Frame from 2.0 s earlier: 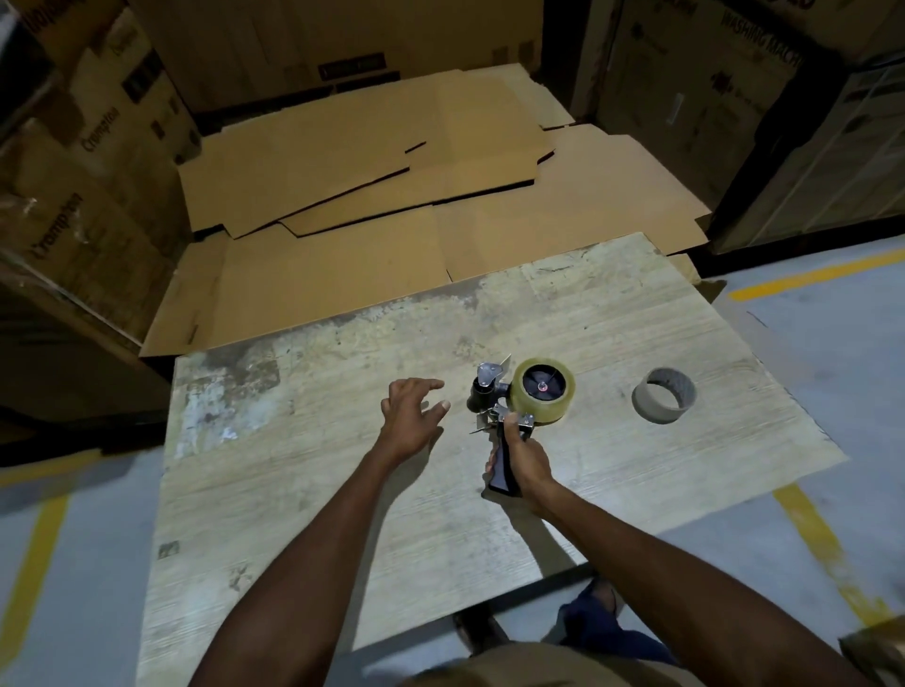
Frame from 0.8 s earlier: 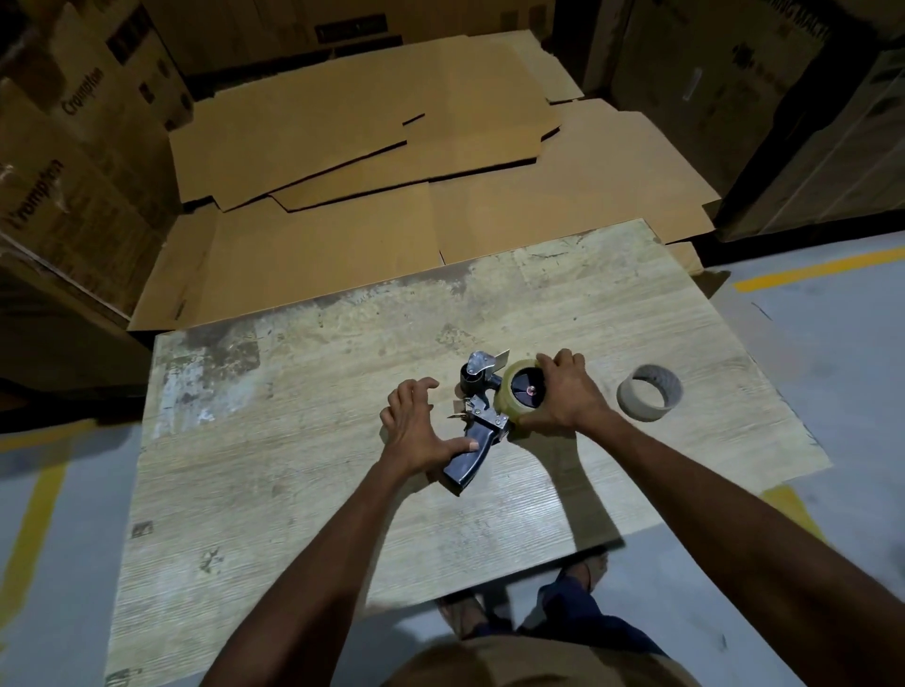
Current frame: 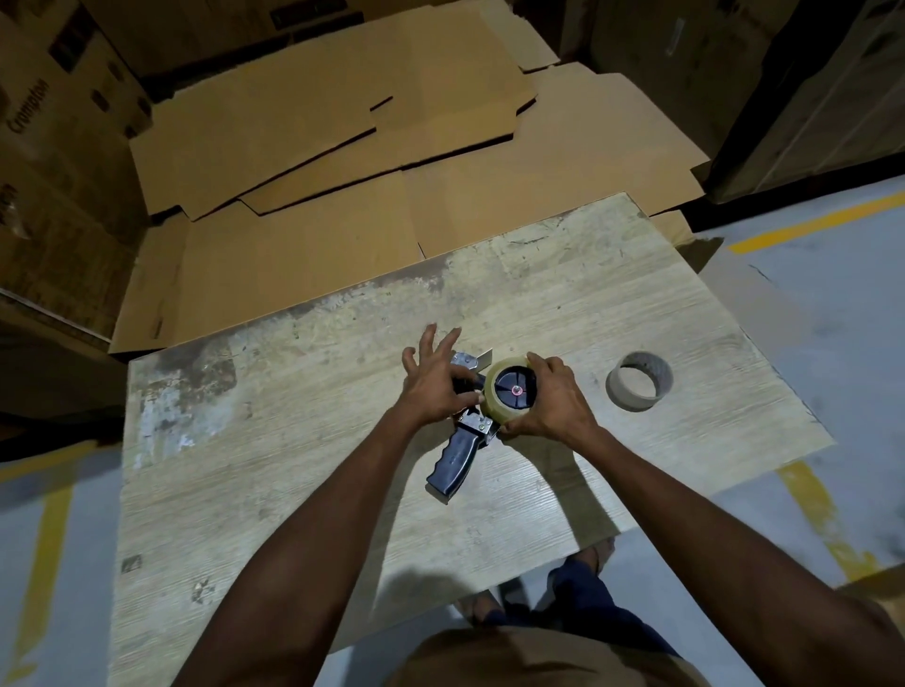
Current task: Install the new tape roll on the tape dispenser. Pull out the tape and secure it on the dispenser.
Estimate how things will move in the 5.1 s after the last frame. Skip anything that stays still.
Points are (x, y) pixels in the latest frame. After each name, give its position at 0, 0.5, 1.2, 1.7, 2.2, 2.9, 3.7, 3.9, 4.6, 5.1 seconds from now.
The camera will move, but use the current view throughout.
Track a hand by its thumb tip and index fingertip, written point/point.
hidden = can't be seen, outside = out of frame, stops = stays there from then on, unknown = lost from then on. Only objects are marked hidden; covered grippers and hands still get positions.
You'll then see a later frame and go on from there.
black handheld tape dispenser: (474, 419) (477, 417) (481, 411) (486, 412) (488, 412) (500, 401) (511, 392) (506, 401) (494, 398) (490, 411)
yellowish clear tape roll: (513, 390) (511, 379) (509, 369) (510, 368) (508, 367) (509, 353) (505, 366) (502, 367) (488, 370) hidden
left hand: (484, 397)/(479, 383) (483, 393)/(482, 384) (474, 383)/(476, 385) (473, 384)/(472, 386) (475, 384)/(473, 387) (477, 377)/(470, 384) (451, 362)/(444, 369) (443, 368)/(435, 380) (428, 389)/(423, 395) (426, 368)/(421, 377)
right hand: (499, 432)/(533, 354) (503, 424)/(526, 343) (505, 410)/(523, 351) (514, 410)/(509, 445) (484, 400)/(471, 435) (516, 379)/(501, 415) (535, 379)/(530, 426) (526, 386)/(527, 435) (518, 378)/(516, 431) (510, 396)/(509, 442)

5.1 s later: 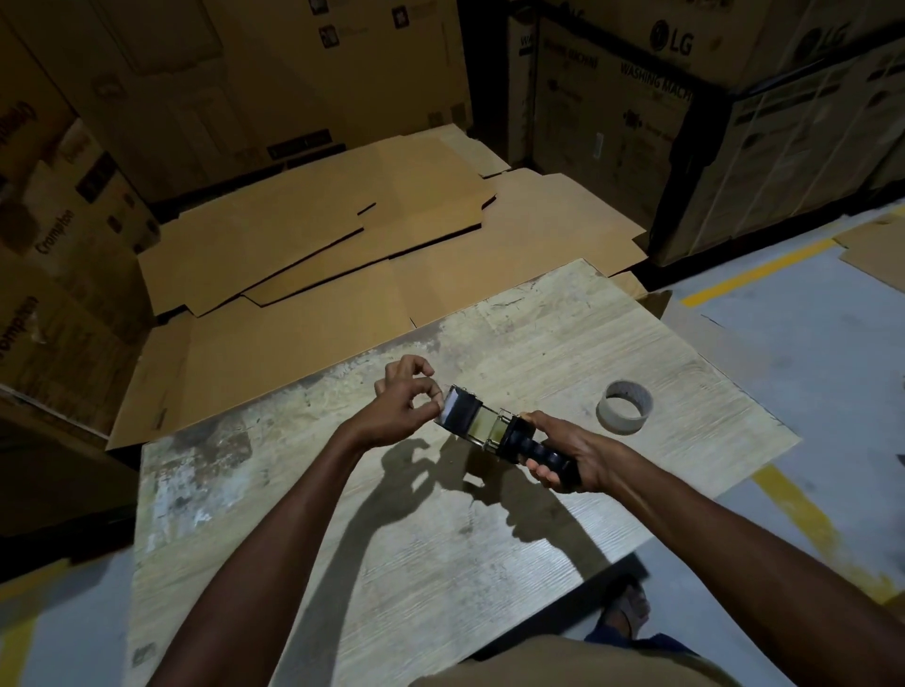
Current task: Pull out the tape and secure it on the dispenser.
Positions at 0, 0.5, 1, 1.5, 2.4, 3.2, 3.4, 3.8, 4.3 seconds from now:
black handheld tape dispenser: (502, 433) (505, 441) (507, 437) (514, 436) (505, 429) (484, 446) (484, 422) (490, 401) (493, 396)
yellowish clear tape roll: hidden hidden hidden hidden hidden (485, 419) (497, 383) (507, 352) (506, 335)
left hand: (441, 402)/(438, 411) (453, 400)/(452, 411) (453, 404)/(456, 410) (462, 400)/(464, 408) (444, 402)/(446, 405) (419, 425)/(423, 429) (419, 423)/(425, 430) (401, 418)/(406, 424) (435, 419)/(438, 393)
right hand: (517, 419)/(522, 458) (512, 427)/(522, 467) (510, 427)/(532, 470) (518, 431)/(537, 475) (517, 405)/(520, 463) (491, 430)/(486, 478) (489, 404)/(488, 442) (494, 382)/(497, 413) (498, 383)/(506, 421)

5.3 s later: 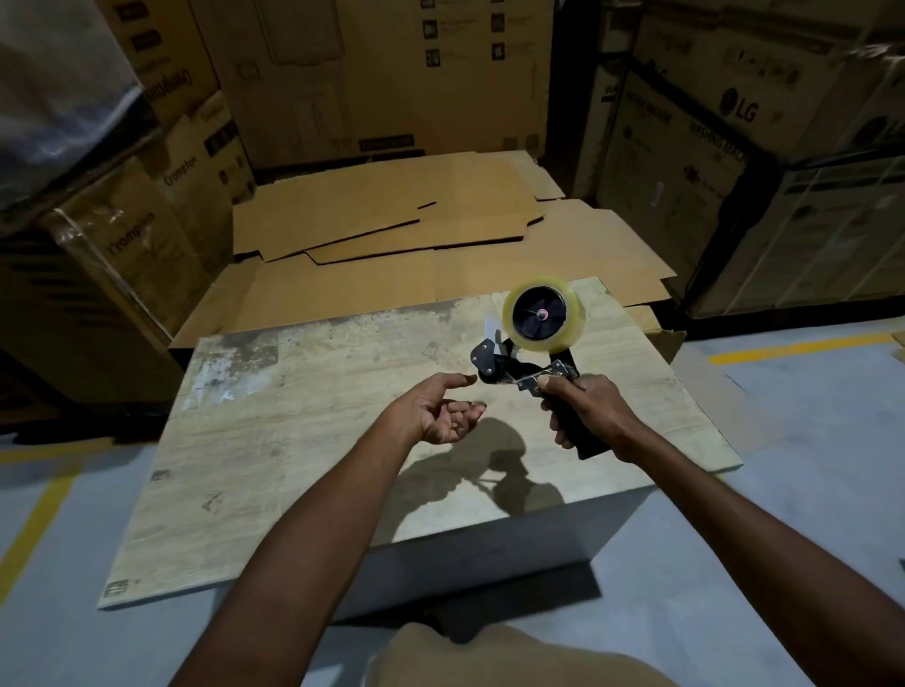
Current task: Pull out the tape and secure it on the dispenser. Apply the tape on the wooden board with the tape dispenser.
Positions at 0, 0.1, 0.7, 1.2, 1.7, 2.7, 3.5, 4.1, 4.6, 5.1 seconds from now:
black handheld tape dispenser: (537, 377) (544, 384) (564, 435) (564, 446) (548, 464) (559, 576) (552, 617) (544, 612) (539, 613) (526, 627)
yellowish clear tape roll: (543, 314) (548, 320) (570, 363) (558, 368) (549, 385) (561, 512) (554, 555) (553, 550) (548, 554) (523, 562)
left hand: (479, 389)/(484, 412) (485, 392)/(489, 422) (483, 446)/(495, 450) (490, 437)/(500, 431) (475, 435)/(481, 433) (483, 471)/(477, 482) (506, 495)/(486, 493) (469, 532)/(499, 508) (473, 538)/(494, 502) (465, 529)/(492, 498)
right hand: (542, 378)/(549, 409) (549, 387)/(557, 415) (571, 448)/(573, 467) (608, 420)/(573, 471) (563, 451)/(559, 492) (579, 570)/(562, 609) (559, 626)/(551, 657) (554, 619)/(540, 652) (544, 613)/(538, 651) (529, 630)/(516, 658)

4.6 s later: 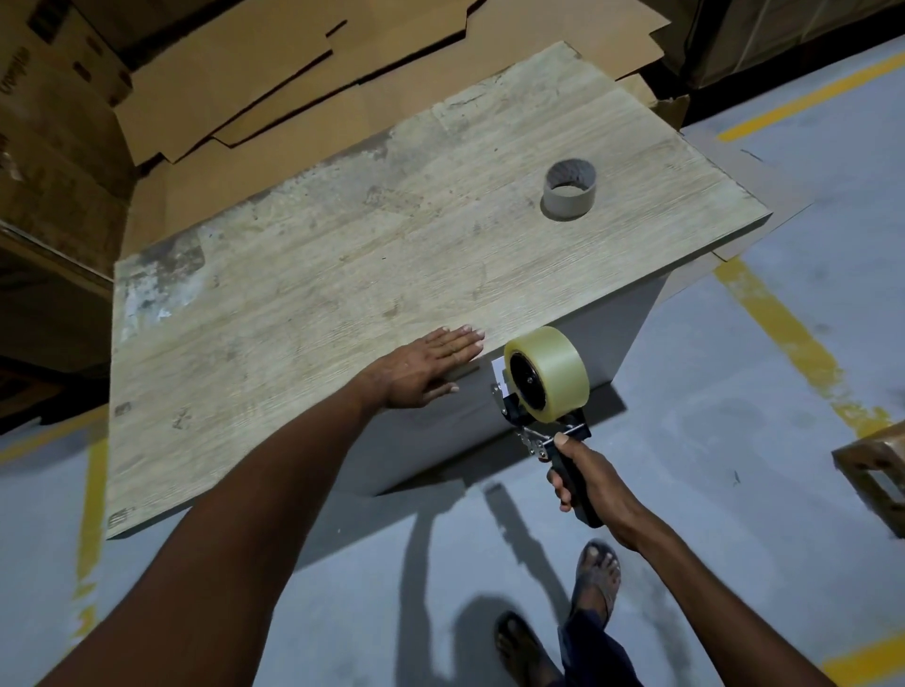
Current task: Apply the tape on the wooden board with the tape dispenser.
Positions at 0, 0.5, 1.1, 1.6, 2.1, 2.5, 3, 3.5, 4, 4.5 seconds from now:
black handheld tape dispenser: (546, 433) (532, 450) (526, 420) (522, 416) (541, 428) (573, 418) (644, 406) (557, 303) (390, 168) (438, 224)
yellowish clear tape roll: (546, 374) (517, 388) (524, 360) (553, 357) (556, 375) (610, 368) (692, 348) (587, 243) (414, 130) (471, 183)
left hand: (462, 381)/(478, 339) (454, 376)/(474, 335) (457, 374)/(470, 336) (456, 375)/(470, 337) (452, 376)/(470, 336) (455, 377)/(471, 334) (456, 383)/(471, 327) (413, 362)/(403, 320) (366, 314)/(342, 275) (380, 306)/(356, 267)
right hand: (551, 432)/(551, 469) (534, 451)/(529, 480) (530, 414)/(520, 456) (552, 417)/(505, 442) (558, 425)/(526, 455) (600, 421)/(551, 444) (685, 406)/(606, 437) (597, 279)/(548, 330) (381, 149)/(385, 172) (427, 252)/(431, 252)

